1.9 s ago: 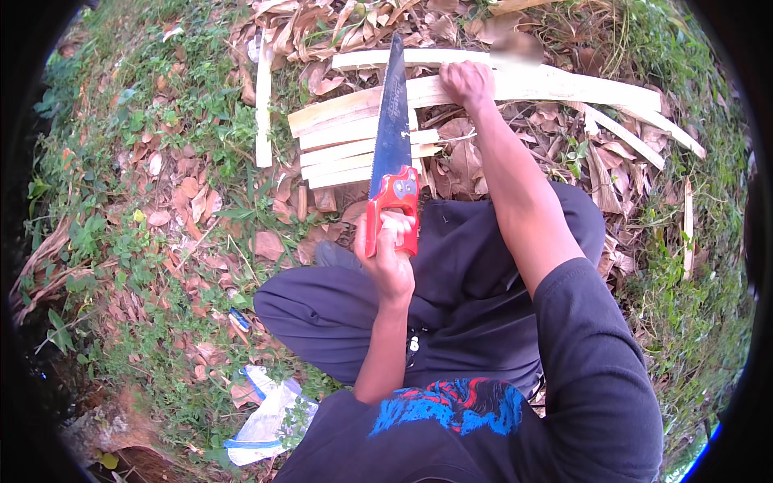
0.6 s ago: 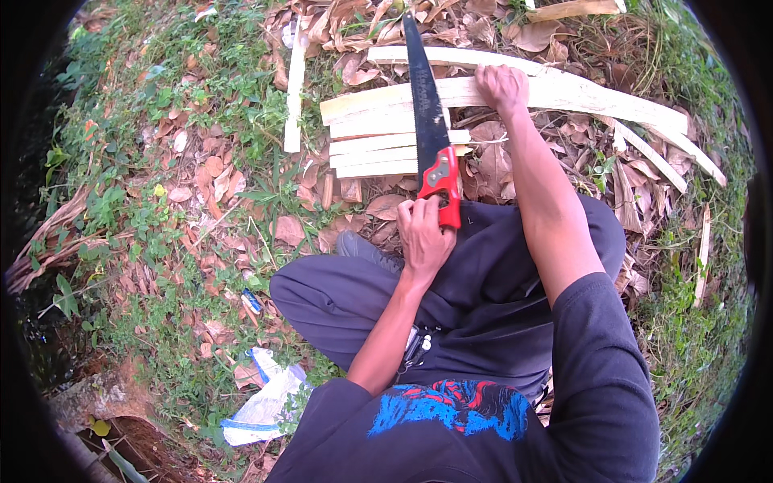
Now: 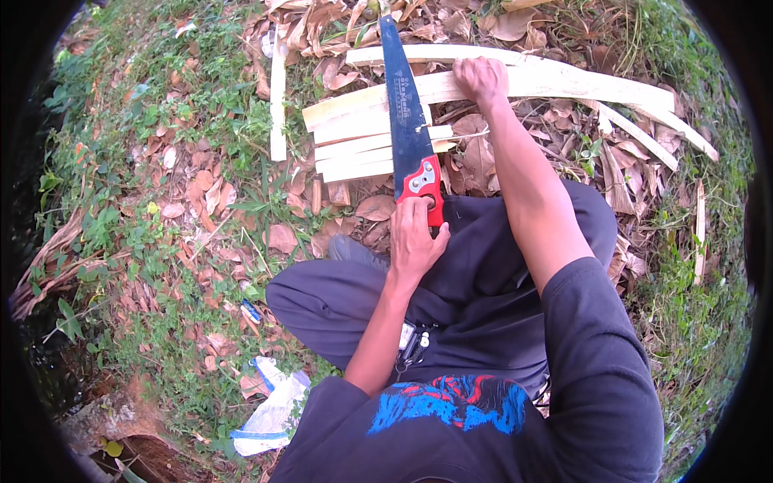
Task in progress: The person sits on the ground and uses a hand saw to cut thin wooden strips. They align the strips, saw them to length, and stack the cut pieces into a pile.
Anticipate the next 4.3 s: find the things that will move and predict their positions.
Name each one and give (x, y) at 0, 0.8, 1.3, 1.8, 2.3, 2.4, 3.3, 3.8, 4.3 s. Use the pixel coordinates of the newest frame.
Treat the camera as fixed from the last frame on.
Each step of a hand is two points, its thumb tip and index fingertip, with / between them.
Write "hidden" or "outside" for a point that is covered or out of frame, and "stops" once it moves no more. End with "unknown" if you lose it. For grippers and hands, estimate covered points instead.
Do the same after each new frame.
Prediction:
hand saw with red handle: (411, 135) (393, 141) (420, 139) (422, 141) (431, 142) (432, 156) (421, 167) (402, 159) (575, 195)
long wide pale wooden strip: (512, 81) (512, 80) (514, 80) (509, 78) (510, 82) (509, 81) (507, 79) (508, 79) (592, 106)
left hand: (437, 221)/(429, 201) (414, 203)/(417, 210) (428, 222)/(431, 231) (427, 223)/(433, 233) (437, 227)/(444, 236) (440, 244)/(447, 249) (419, 260)/(426, 269) (392, 263)/(401, 273) (345, 364)/(369, 357)
right hand: (465, 68)/(463, 65) (466, 68)/(466, 73) (462, 65)/(467, 74) (448, 63)/(457, 75) (451, 67)/(454, 77) (451, 67)/(454, 77) (449, 67)/(451, 75) (446, 70)/(446, 75) unknown

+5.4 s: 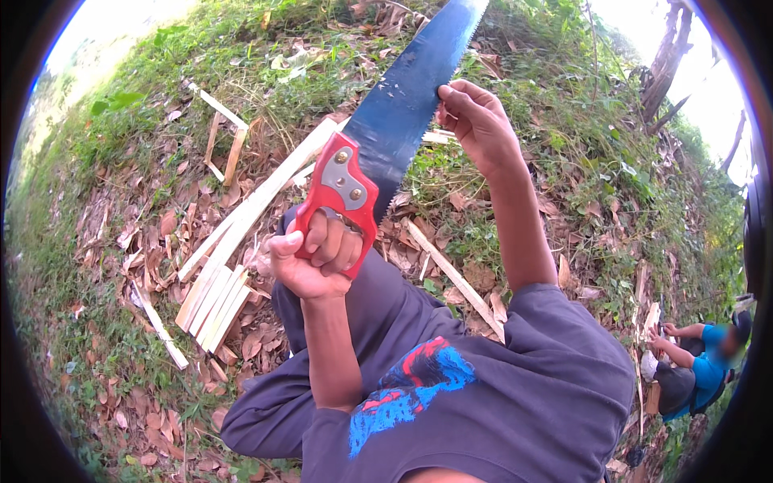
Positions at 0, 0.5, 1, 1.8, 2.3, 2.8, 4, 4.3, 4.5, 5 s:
hand saw with red handle: (386, 133) (366, 147) (335, 156) (307, 172) (257, 204) (224, 214) (190, 258) (229, 294) (286, 331) (288, 360)
left hand: (293, 234)/(307, 250) (285, 251)/(299, 264) (268, 263)/(282, 275) (256, 283)/(270, 291) (240, 312)/(257, 320) (236, 337)/(250, 337) (236, 372)/(249, 365) (273, 374)/(273, 355) (328, 400)/(328, 383) (318, 406)/(308, 407)
right hand: (446, 88)/(442, 91) (424, 93)/(422, 96) (395, 97)/(394, 101) (368, 101)/(368, 106) (303, 115)/(297, 118) (258, 167)/(256, 152) (183, 228)/(182, 219) (212, 289)/(210, 283) (270, 329)/(267, 329) (288, 365)/(283, 366)

